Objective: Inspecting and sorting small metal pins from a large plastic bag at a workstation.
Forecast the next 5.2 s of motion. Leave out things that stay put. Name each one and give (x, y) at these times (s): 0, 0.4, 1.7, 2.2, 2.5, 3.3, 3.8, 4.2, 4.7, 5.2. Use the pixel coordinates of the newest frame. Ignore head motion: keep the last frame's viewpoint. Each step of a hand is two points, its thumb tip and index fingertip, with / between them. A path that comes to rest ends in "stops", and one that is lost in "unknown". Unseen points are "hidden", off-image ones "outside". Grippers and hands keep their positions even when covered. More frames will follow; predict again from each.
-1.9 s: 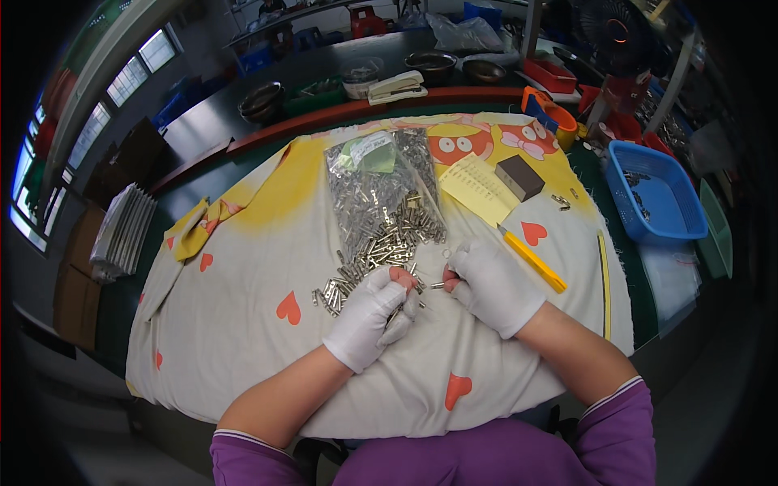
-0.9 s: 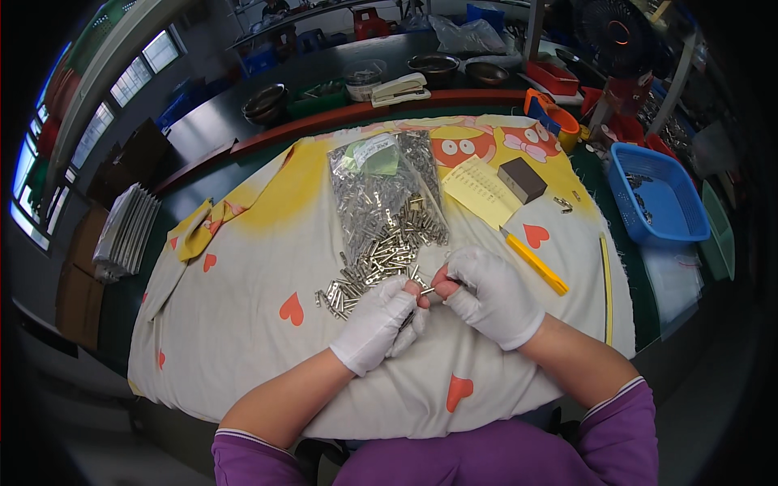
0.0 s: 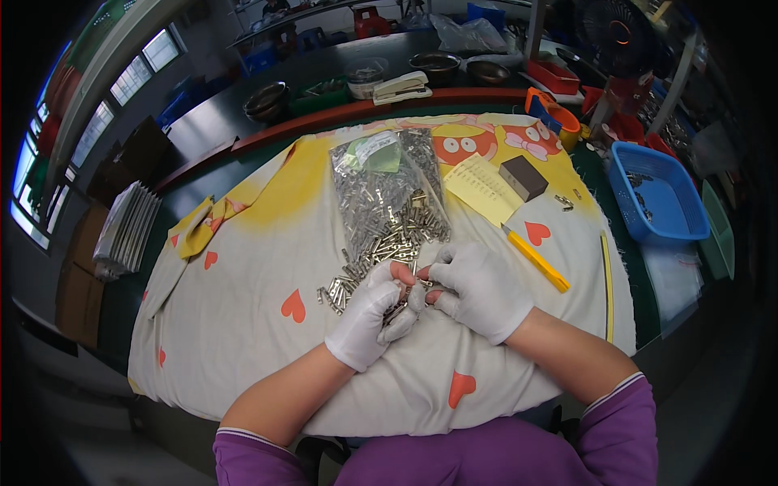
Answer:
left hand: (402, 275)/(411, 280) (415, 281)/(416, 287) (403, 269)/(415, 289) (413, 278)/(415, 286) (428, 290)/(421, 292) (415, 281)/(421, 302) (411, 278)/(419, 293) (404, 273)/(412, 288) (421, 286)/(420, 293) (415, 283)/(423, 298)
right hand: (441, 292)/(437, 275) (446, 289)/(448, 279) (435, 287)/(434, 272) (441, 294)/(444, 283) (433, 302)/(434, 284) (440, 291)/(443, 280) (435, 300)/(433, 283) (432, 308)/(434, 295) (440, 292)/(441, 280) (441, 291)/(441, 277)

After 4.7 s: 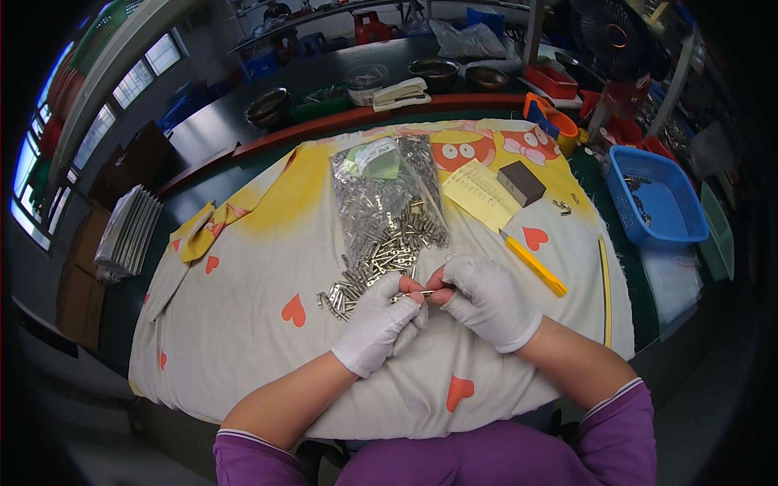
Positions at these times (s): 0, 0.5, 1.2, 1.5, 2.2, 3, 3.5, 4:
white and yellow cloth with hearts: (384, 282) (384, 282) (384, 282) (384, 282) (381, 275) (402, 282) (394, 279) (386, 280)
left hand: (419, 291)/(418, 298) (414, 288)/(421, 303) (413, 285)/(422, 302) (396, 277)/(408, 287) (429, 296)/(431, 306) (462, 395)/(459, 389) (445, 419)/(456, 410) (435, 374)/(435, 386)
right hand: (438, 297)/(439, 286) (439, 296)/(439, 282) (431, 308)/(422, 290) (430, 309)/(424, 289) (563, 171)/(566, 169) (627, 296)/(632, 298) (640, 292)/(645, 286) (391, 283)/(375, 274)

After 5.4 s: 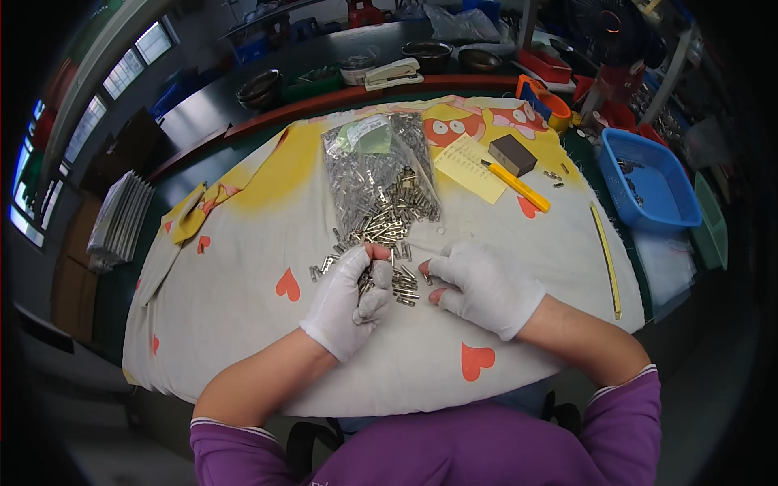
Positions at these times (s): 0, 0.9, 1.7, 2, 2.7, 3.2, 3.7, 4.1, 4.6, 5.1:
handful of metal pins: (366, 281) (399, 301) (402, 315) (404, 321) (382, 306) (390, 291) (392, 300) (394, 306) (387, 303) (395, 290)
small metal pin: (428, 278) (431, 298) (428, 290) (427, 288) hidden hidden hidden hidden hidden hidden
small metal pin: hidden hidden hidden hidden hidden (423, 283) (422, 285) (532, 178) (549, 186) (549, 186)
left hand: (370, 247)/(383, 254) (428, 301)/(424, 304) (417, 288)/(420, 302) (413, 282)/(418, 306) (383, 264)/(397, 279) (411, 280)/(408, 287) (411, 275)/(407, 293) (400, 269)/(410, 286) (388, 265)/(396, 283) (417, 283)/(413, 290)
right hand: (444, 288)/(444, 275) (445, 301)/(447, 292) (442, 295)/(442, 281) (439, 294)/(437, 281) (434, 299)/(424, 284) (443, 283)/(445, 275) (435, 289)/(442, 276) (539, 188)/(541, 184) (424, 255)/(417, 246) (443, 288)/(445, 281)

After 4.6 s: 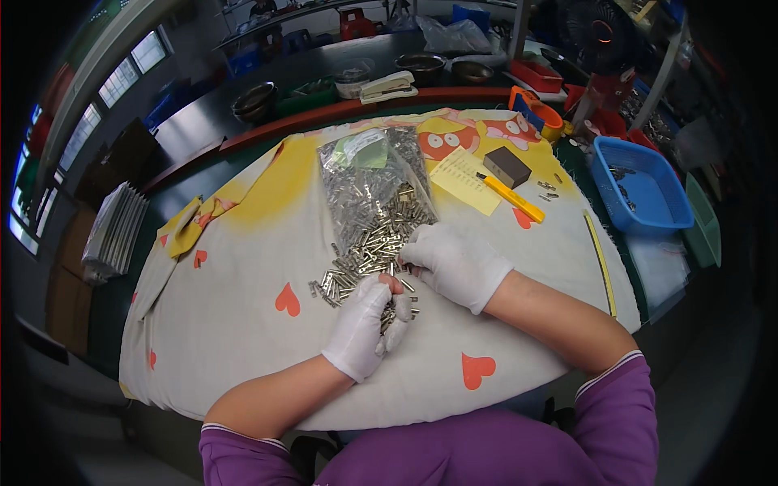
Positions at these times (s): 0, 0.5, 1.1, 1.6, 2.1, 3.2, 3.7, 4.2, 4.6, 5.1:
handful of metal pins: (388, 316) (395, 303) (399, 317) (402, 329) (402, 331) (399, 328) (397, 329) (395, 330) (394, 329) (390, 305)
left hand: (388, 279)/(396, 296) (416, 296)/(412, 303) (412, 292)/(411, 305) (410, 286)/(416, 308) (418, 298)/(421, 312) (409, 292)/(410, 303) (411, 291)/(417, 309) (408, 290)/(412, 303) (408, 293)/(405, 304) (415, 302)/(410, 303)
right hand: (422, 268)/(416, 259) (442, 300)/(444, 293) (437, 302)/(439, 288) (435, 300)/(435, 287) (434, 272)/(415, 259) (432, 295)/(430, 284) (423, 299)/(423, 284) (429, 307)/(427, 296) (434, 296)/(435, 288) (431, 302)/(433, 290)

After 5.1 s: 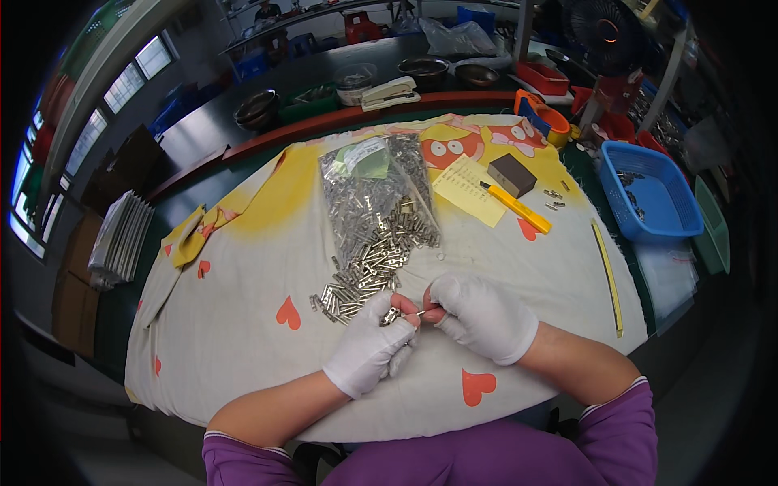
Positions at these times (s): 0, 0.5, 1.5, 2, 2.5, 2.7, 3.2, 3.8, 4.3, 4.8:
handful of metal pins: (390, 320) (389, 320) (394, 333) (401, 342) (399, 343) (401, 344) (393, 341) (396, 340) stops
left hand: (415, 316)/(410, 317) (411, 309)/(408, 317) (412, 306)/(409, 320) (410, 304)/(410, 321) (402, 303)/(413, 321) (406, 305)/(414, 321) (405, 305)/(409, 316) (409, 305)/(405, 314) (412, 308)/(409, 319) (406, 304)/(409, 321)

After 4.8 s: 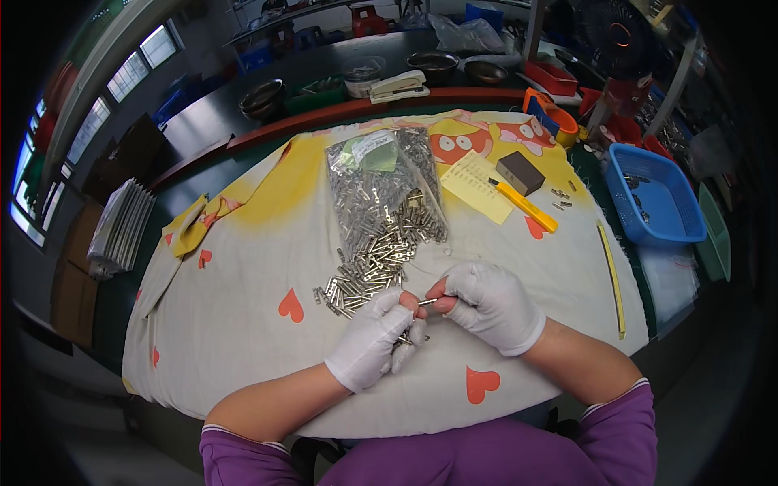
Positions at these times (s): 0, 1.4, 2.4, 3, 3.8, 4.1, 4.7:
handful of metal pins: (404, 339) (394, 310) (400, 337) stops
right hand: (439, 308)/(441, 296) (441, 307)/(441, 296) (434, 308)/(436, 294) (436, 270)/(427, 252) (438, 314)/(440, 300) (440, 309)/(440, 295) (436, 307)/(438, 295)

